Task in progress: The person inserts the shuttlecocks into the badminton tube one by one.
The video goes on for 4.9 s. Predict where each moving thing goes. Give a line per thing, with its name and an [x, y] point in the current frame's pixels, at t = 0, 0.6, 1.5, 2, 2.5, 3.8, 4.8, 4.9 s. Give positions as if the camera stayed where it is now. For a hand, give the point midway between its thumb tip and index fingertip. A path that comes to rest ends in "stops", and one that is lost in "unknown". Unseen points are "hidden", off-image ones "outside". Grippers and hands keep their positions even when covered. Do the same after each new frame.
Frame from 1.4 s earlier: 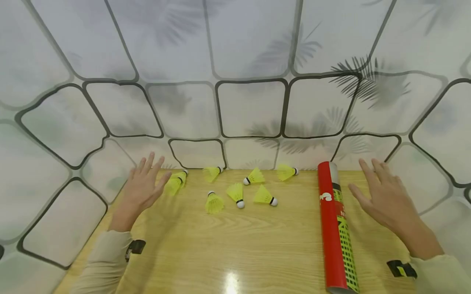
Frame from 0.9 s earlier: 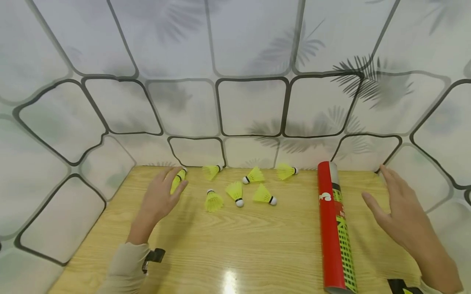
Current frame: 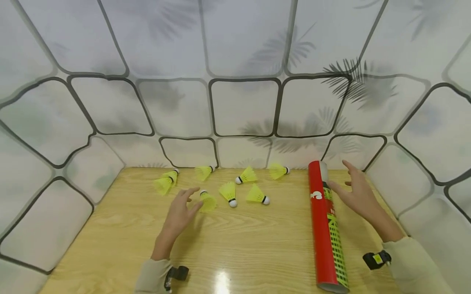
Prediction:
red and green shuttlecock tube: [325, 223] [325, 223] [338, 219] [347, 205] [353, 193] [341, 184] [338, 187] [338, 188]
yellow shuttlecock: [208, 200] [207, 202] [200, 205] [197, 201] [198, 198] [191, 196] [199, 183] [201, 181]
left hand: [202, 195] [203, 200] [195, 197] [190, 200] [189, 205] [185, 189] [190, 178] [191, 176]
right hand: [336, 170] [317, 171] [330, 166] [335, 149] [342, 140] [332, 167] [327, 170] [328, 171]

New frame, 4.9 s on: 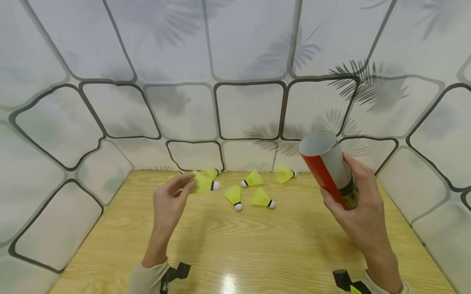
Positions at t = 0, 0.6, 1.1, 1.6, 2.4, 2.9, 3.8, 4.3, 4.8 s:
red and green shuttlecock tube: [344, 193] [341, 193] [338, 192] [332, 194] stops
yellow shuttlecock: [205, 184] [221, 161] [241, 148] [259, 144] [284, 152] [286, 155] [288, 156] stops
left hand: [196, 179] [211, 161] [229, 148] [247, 145] [280, 163] [282, 168] [226, 167] [176, 168] [169, 179]
right hand: [334, 175] [329, 176] [323, 177] [315, 180] [310, 181] [310, 182] [313, 180] stops

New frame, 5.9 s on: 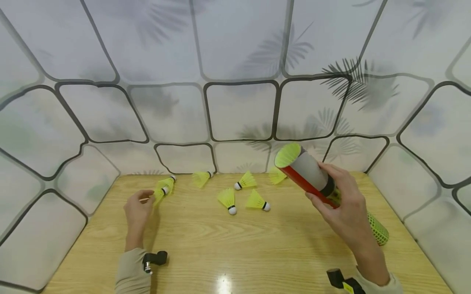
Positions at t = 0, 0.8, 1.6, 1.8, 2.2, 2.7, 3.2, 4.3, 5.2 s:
red and green shuttlecock tube: [333, 196] [332, 197] [331, 198] [331, 199] [330, 200] [328, 200] [327, 201] stops
yellow shuttlecock: [288, 155] [287, 155] [284, 154] [284, 154] [281, 157] [280, 157] [278, 159] hidden hidden
yellow shuttlecock: [159, 194] [154, 188] [163, 176] [172, 175] [193, 174] [223, 168] [253, 162] [273, 165] [271, 166]
left hand: [154, 195] [145, 184] [154, 175] [162, 174] [182, 173] [211, 170] [239, 164] [272, 177] [240, 173]
right hand: [313, 181] [311, 181] [309, 182] [310, 182] [309, 184] [305, 183] [304, 186] [299, 189] [300, 188]

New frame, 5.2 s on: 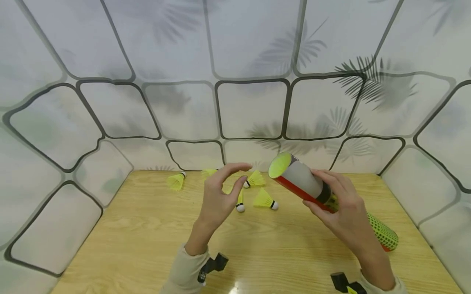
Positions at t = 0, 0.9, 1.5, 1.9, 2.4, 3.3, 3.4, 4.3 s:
yellow shuttlecock: [177, 181] [177, 181] [180, 179] [181, 179] [181, 182] [183, 168] [185, 168] [205, 165]
left hand: [249, 171] [186, 166] [178, 178] [181, 180] [175, 181] [174, 167] [176, 166] [194, 165]

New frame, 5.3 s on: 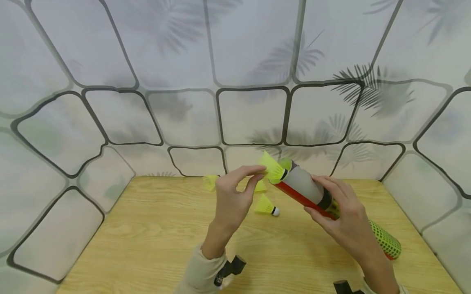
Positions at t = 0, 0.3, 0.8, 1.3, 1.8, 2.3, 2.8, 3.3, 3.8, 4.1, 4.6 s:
yellow shuttlecock: [273, 169] [277, 169] [283, 168] [282, 172] [288, 170] [289, 170] [289, 170] [289, 169] [287, 170] [284, 171] [288, 167]
yellow shuttlecock: [211, 182] [211, 182] [211, 182] [211, 182] [211, 182] [214, 181] [215, 186] [213, 180] [222, 167] [246, 167] [273, 172]
left hand: [266, 172] [274, 175] [283, 181] [253, 173] [216, 173] [215, 182] [211, 183] [207, 177] [214, 167] [237, 171] [263, 175]

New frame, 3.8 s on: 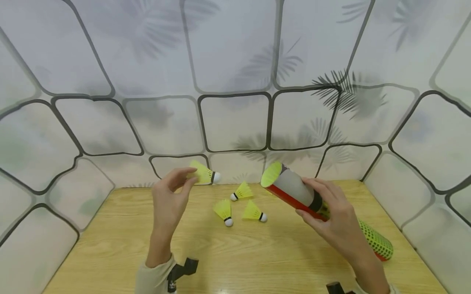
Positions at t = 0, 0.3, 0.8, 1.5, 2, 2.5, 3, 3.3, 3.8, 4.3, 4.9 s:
yellow shuttlecock: [205, 174] [229, 174] [258, 179] [267, 183] [270, 181] [273, 181] [276, 177] [278, 175] [281, 172] stops
yellow shuttlecock: [224, 212] [224, 212] [224, 212] [224, 212] [224, 212] [224, 212] [224, 212] [224, 212] [226, 213] [226, 211] [221, 192]
left hand: [198, 174] [221, 178] [247, 180] [256, 185] [265, 190] [267, 191] [227, 182] [222, 192] [224, 207] [220, 205] [211, 189]
right hand: [299, 197] [297, 198] [297, 198] [293, 202] [294, 202] [294, 203] [302, 198] [305, 196] [308, 196] stops

